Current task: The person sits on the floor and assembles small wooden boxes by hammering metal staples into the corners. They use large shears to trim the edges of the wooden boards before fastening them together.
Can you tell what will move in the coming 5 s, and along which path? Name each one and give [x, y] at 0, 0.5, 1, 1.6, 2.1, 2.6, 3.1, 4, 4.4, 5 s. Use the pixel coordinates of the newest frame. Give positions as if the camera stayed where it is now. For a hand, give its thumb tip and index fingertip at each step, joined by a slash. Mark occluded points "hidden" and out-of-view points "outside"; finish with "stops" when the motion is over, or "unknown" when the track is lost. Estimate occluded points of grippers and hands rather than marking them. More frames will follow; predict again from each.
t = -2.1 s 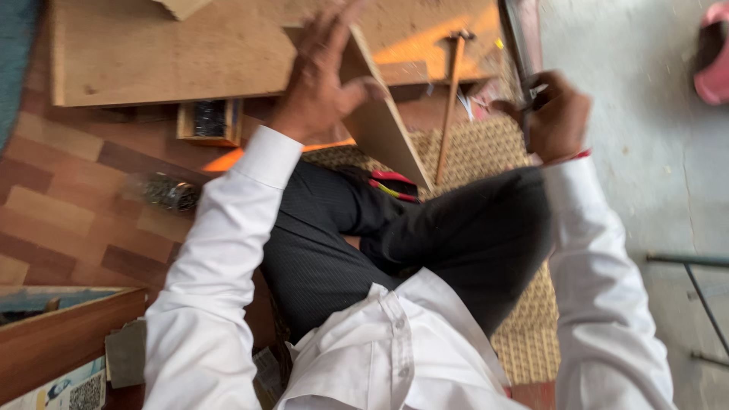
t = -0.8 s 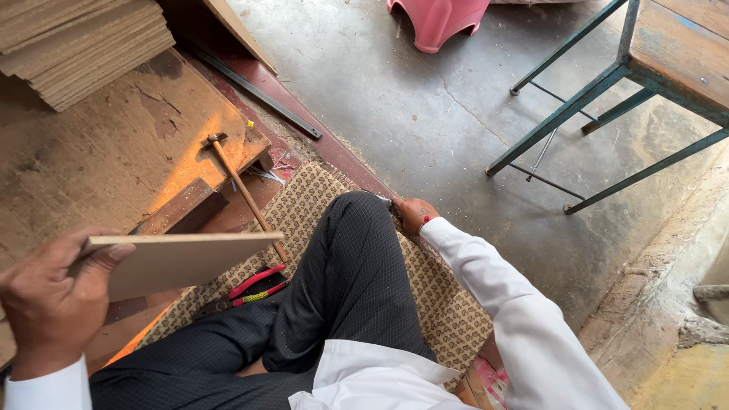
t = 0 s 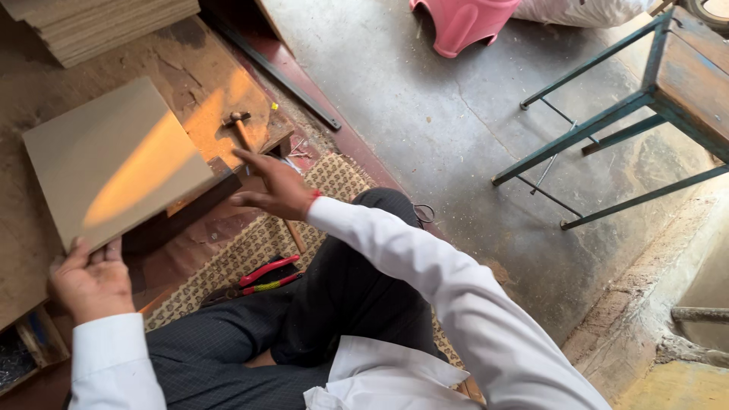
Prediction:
square brown fibreboard panel: [117, 163] [164, 180] [157, 184] [156, 191] stops
small metal hanger clip: hidden hidden hidden hidden hidden hidden outside [241, 226] [249, 225] [224, 218]
left hand: [84, 238]/[70, 228] [139, 225]/[106, 215] [144, 231]/[133, 229] [95, 296]/[67, 294] outside outside outside [120, 269]/[116, 268] [86, 308]/[84, 310] [160, 289]/[153, 294]
right hand: [233, 201]/[230, 148] [245, 178]/[235, 156] [239, 186]/[220, 156] [258, 174]/[243, 160] [263, 208]/[256, 198] [261, 210]/[256, 202] [252, 231]/[247, 222] [243, 222]/[245, 226] [253, 223]/[254, 224] [226, 216]/[228, 219]

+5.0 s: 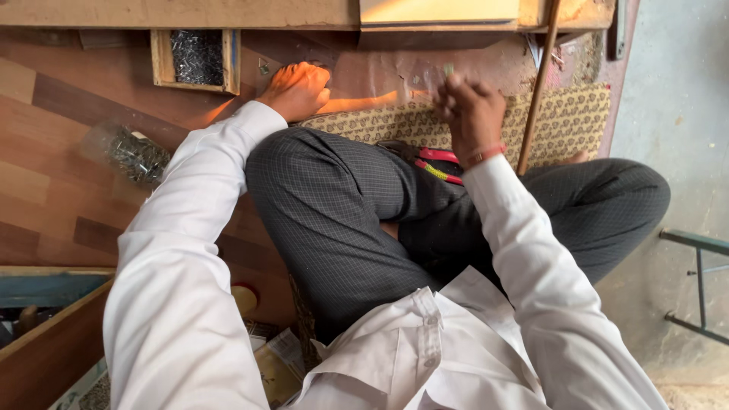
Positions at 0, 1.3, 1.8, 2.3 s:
small metal hanger clip: [448, 72] hidden hidden [438, 17]
left hand: [326, 88]/[316, 88] outside [444, 3]/[442, 3] outside
right hand: [452, 72]/[450, 75] [449, 11]/[453, 14] stops

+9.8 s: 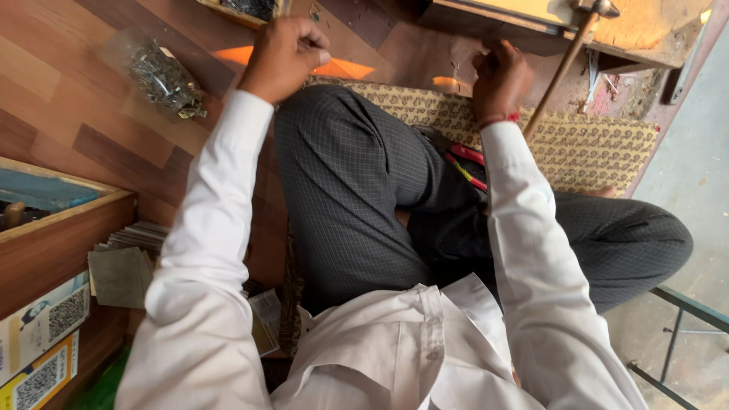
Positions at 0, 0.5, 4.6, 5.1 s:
small wooden-handled hammer: [560, 74] [560, 74] [533, 84] [567, 98]
right hand: [483, 42]/[481, 31] [504, 107]/[498, 106] [514, 135]/[541, 99] [529, 132]/[561, 102]

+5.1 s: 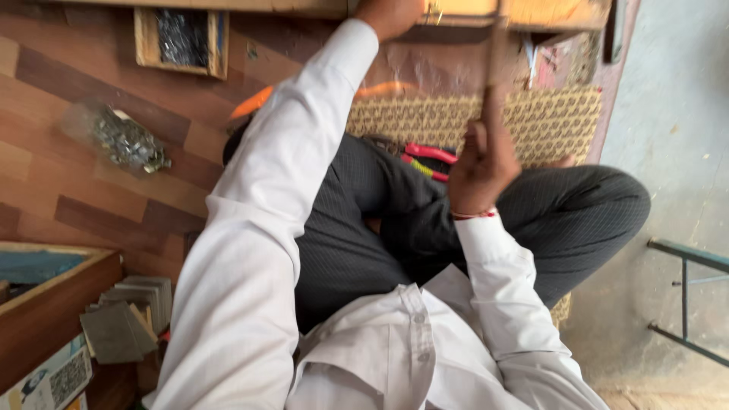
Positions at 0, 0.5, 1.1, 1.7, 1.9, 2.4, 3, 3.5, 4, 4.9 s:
small wooden-handled hammer: [494, 80] [501, 107] [476, 102] [477, 102] [483, 100] [483, 101] [484, 106] [494, 95] [472, 87] [465, 81]
right hand: [474, 118]/[493, 84] [498, 122]/[511, 94] [475, 114]/[469, 108] [473, 111]/[467, 106] [480, 112]/[472, 104] [480, 114]/[468, 107] [478, 120]/[467, 114] [476, 133]/[481, 116] [456, 133]/[461, 118] [467, 135]/[482, 100]

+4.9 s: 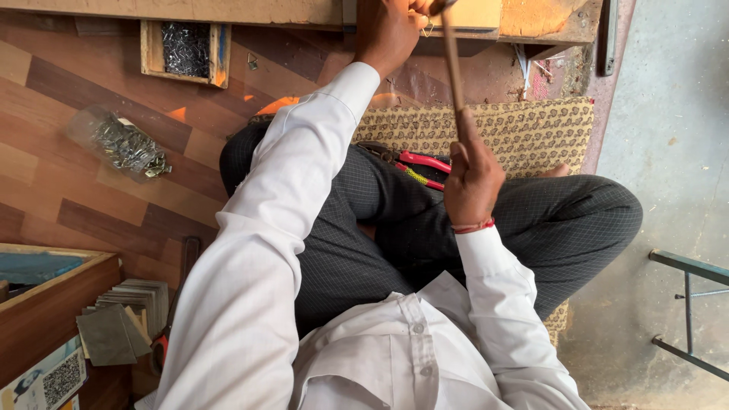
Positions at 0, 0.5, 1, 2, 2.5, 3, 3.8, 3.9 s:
small wooden-handled hammer: [457, 91] [485, 85] [503, 76] [485, 100] [459, 103] [454, 101] [475, 105] [474, 104]
left hand: [421, 15]/[415, 19] [422, 9]/[419, 12] [425, 15]/outside [189, 50]/[194, 46] [184, 40]/[192, 46] [182, 23]/[182, 20] [417, 11]/[415, 8] [417, 12]/[414, 10]
right hand: [460, 144]/[474, 110] [481, 150]/[496, 114] [482, 141]/[506, 104] [482, 124]/[486, 100] [453, 127]/[457, 108] [450, 122]/[454, 103] [470, 127]/[472, 107] [470, 128]/[473, 107]

